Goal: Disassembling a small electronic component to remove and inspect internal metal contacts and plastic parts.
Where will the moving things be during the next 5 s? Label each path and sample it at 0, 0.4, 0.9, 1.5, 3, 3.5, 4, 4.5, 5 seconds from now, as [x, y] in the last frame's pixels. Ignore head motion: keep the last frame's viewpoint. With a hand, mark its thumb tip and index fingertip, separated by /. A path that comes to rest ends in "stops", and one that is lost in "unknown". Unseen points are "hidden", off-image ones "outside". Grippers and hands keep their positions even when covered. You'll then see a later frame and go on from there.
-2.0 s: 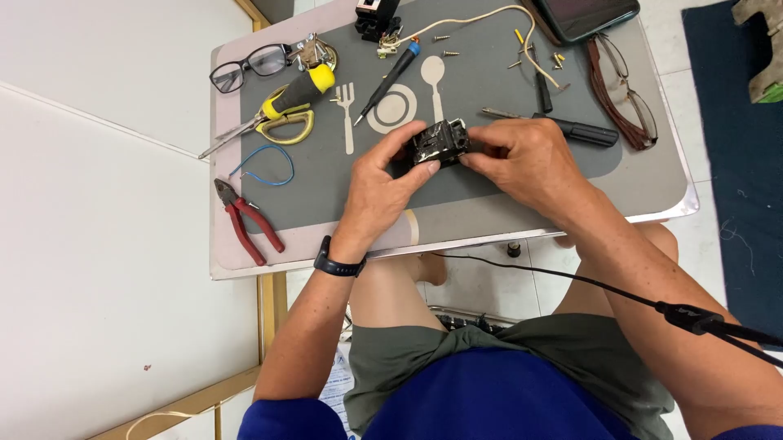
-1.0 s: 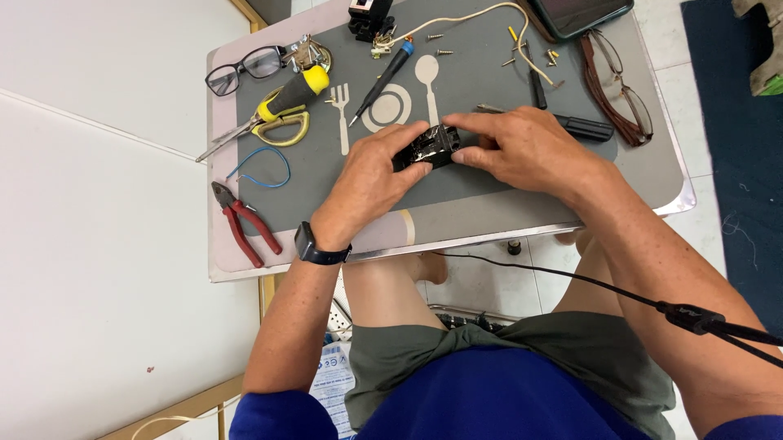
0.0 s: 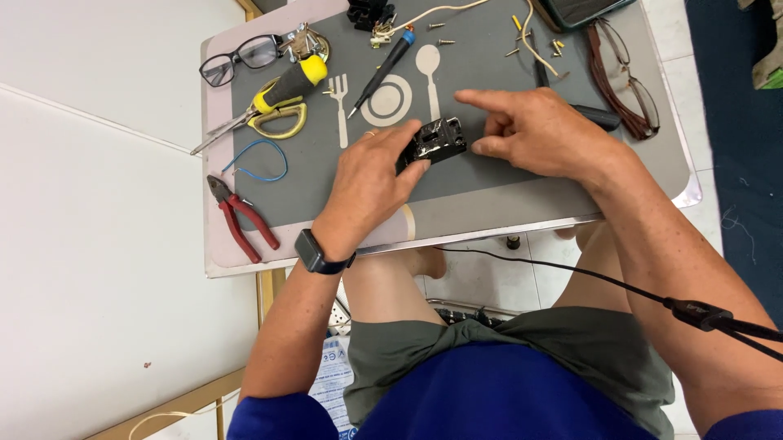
left hand: [425, 163]/[421, 122] [422, 179]/[421, 120] [439, 166]/[426, 111] [442, 160]/[438, 117] [420, 152]/[423, 122] [419, 112]/[431, 133] [427, 121]/[434, 119] [429, 129]/[437, 105] [437, 159]/[453, 109]
right hand: [480, 149]/[457, 97] [465, 138]/[449, 114] [463, 145]/[448, 119] [456, 134]/[441, 117] [485, 110]/[452, 112] [460, 110]/[459, 136] [457, 112]/[446, 111] [451, 168]/[445, 128] [454, 167]/[450, 118]

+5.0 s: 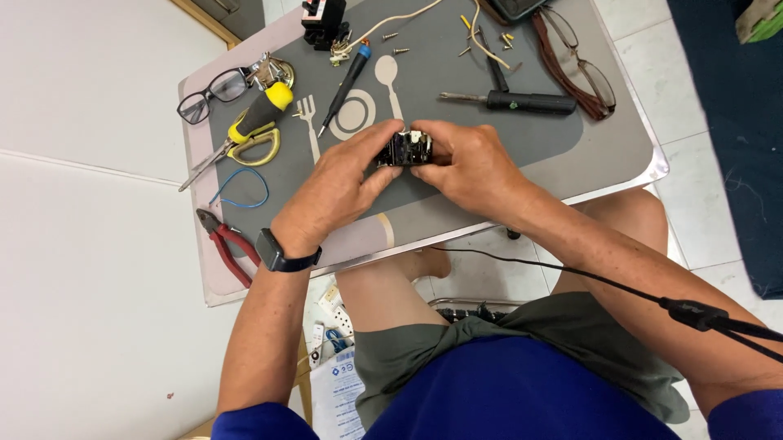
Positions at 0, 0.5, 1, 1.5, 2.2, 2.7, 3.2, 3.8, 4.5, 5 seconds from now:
black breaker base with brass contacts: [406, 153] [403, 150] [407, 144] [404, 147] [415, 156] [419, 153] [436, 155] [433, 143] stops
black plastic breaker cover: [398, 147] [395, 144] [390, 142] [387, 146] [346, 141] [348, 157] [333, 158] [308, 157] [293, 168] [293, 168]
left hand: [398, 168]/[404, 118] [402, 167]/[406, 120] [403, 167]/[404, 118] [401, 173]/[401, 123] [360, 150]/[343, 110] [358, 172]/[355, 130] [328, 174]/[342, 133] [319, 154]/[310, 127] [355, 171]/[352, 178] [356, 164]/[361, 149]
right hand: [418, 172]/[406, 126] [423, 171]/[415, 150] [410, 170]/[401, 126] [410, 171]/[397, 129] [432, 172]/[417, 137] [436, 170]/[426, 135] [456, 168]/[441, 138] [455, 157]/[449, 127] [462, 156]/[461, 114] [457, 156]/[450, 121]

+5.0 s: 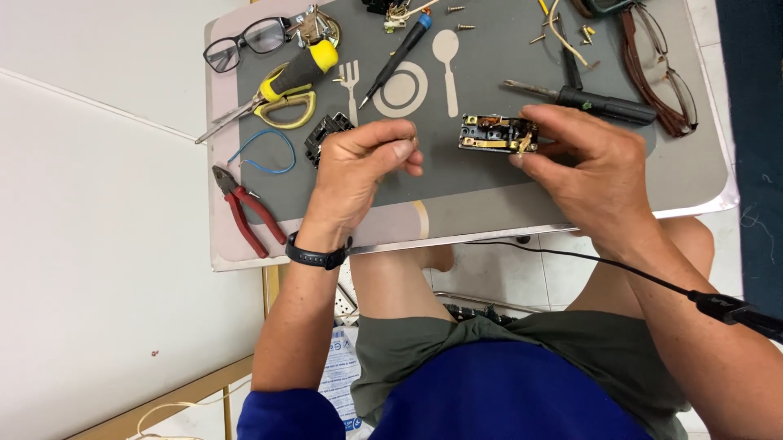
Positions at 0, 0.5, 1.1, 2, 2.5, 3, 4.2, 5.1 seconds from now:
black breaker base with brass contacts: [498, 134] [514, 118] [510, 133] [497, 140] stops
small brass terminal piece: [415, 141] [402, 126] hidden hidden hidden hidden hidden hidden
left hand: [407, 147]/[415, 131] [396, 131]/[412, 123] [421, 151]/[427, 150] [410, 164]/[418, 167] [456, 149]/[462, 144] [469, 145]/[464, 156] [465, 150]/[466, 163] [460, 146]/[462, 145]
right hand: [518, 154]/[522, 116] [535, 146]/[544, 99] [529, 160]/[559, 92] [519, 156]/[526, 114] [515, 145]/[522, 122] [521, 142]/[516, 137] [508, 156]/[513, 123] [516, 152]/[518, 126]

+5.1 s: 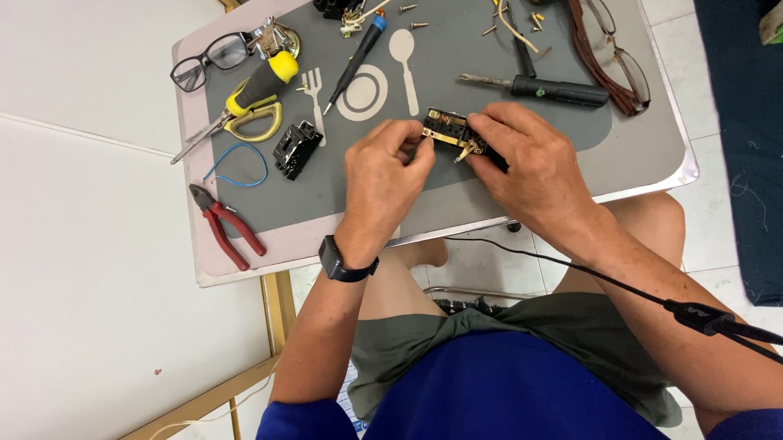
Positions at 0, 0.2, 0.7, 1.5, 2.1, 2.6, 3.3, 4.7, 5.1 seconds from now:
black breaker base with brass contacts: [456, 132] [456, 133] [457, 134] [460, 137] [458, 151] [461, 140] [456, 130] stops
small brass terminal piece: hidden hidden hidden hidden hidden [384, 167] hidden [419, 150] [407, 147]
left hand: [420, 142]/[423, 141] [423, 138]/[423, 126] [417, 150]/[429, 129] [441, 175]/[422, 120] [444, 183]/[425, 139] [365, 185]/[364, 161] [399, 142]/[404, 141] [419, 162]/[418, 139] [413, 158]/[407, 134]
right hand: [475, 144]/[472, 117] [474, 145]/[473, 115] [471, 155]/[471, 106] [483, 154]/[476, 101] [469, 155]/[459, 122] [481, 152]/[468, 117] [473, 143]/[466, 108] [473, 137]/[470, 104] [476, 138]/[473, 104]

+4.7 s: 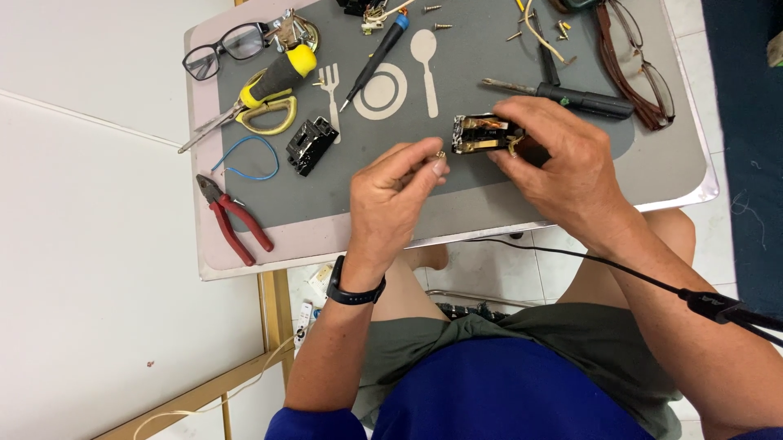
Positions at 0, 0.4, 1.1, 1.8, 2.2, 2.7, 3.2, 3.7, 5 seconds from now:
black breaker base with brass contacts: [486, 133] [482, 133] [483, 133] [482, 137] [478, 140] [482, 140] [475, 143] stops
left hand: [440, 167]/[440, 143] [432, 162]/[427, 137] [423, 154]/[425, 138] [415, 167]/[421, 161] [404, 168]/[414, 158] [425, 170]/[425, 139] [427, 169]/[425, 141] [424, 164]/[426, 143] [400, 168]/[411, 151]
right hand: [495, 144]/[496, 111] [497, 145]/[499, 111] [504, 147]/[501, 113] [505, 150]/[502, 107] [500, 151]/[499, 117] [494, 156]/[491, 113] [491, 162]/[489, 119] stops

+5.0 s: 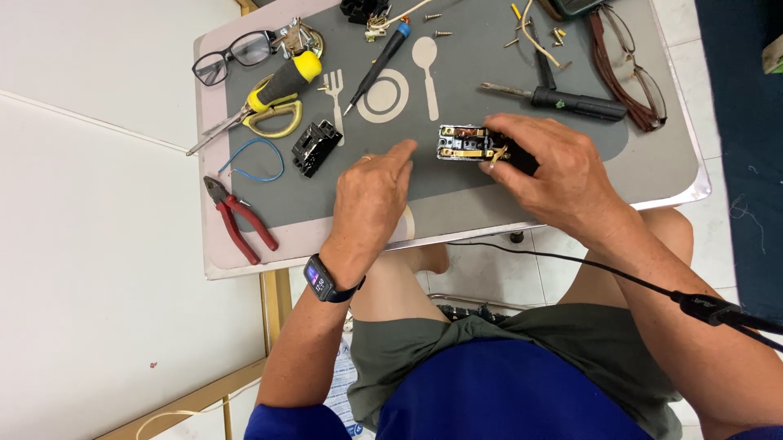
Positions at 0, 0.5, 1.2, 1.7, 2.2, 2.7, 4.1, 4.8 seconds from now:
black breaker base with brass contacts: [472, 143] [474, 143] [473, 153] [472, 151] [467, 154] [463, 155] [468, 143] [456, 139]
left hand: [402, 167]/[412, 151] [400, 164]/[404, 155] [444, 174]/[455, 128] [452, 172]/[460, 131] [441, 169]/[454, 140] [449, 174]/[451, 141] [460, 168]/[457, 119] [447, 167]/[435, 117]
right hand: [487, 162]/[489, 120] [492, 157]/[489, 120] [492, 164]/[502, 107] [484, 171]/[501, 118] [497, 159]/[490, 122] [492, 162]/[488, 117] [511, 151]/[503, 126] [508, 154]/[513, 115]

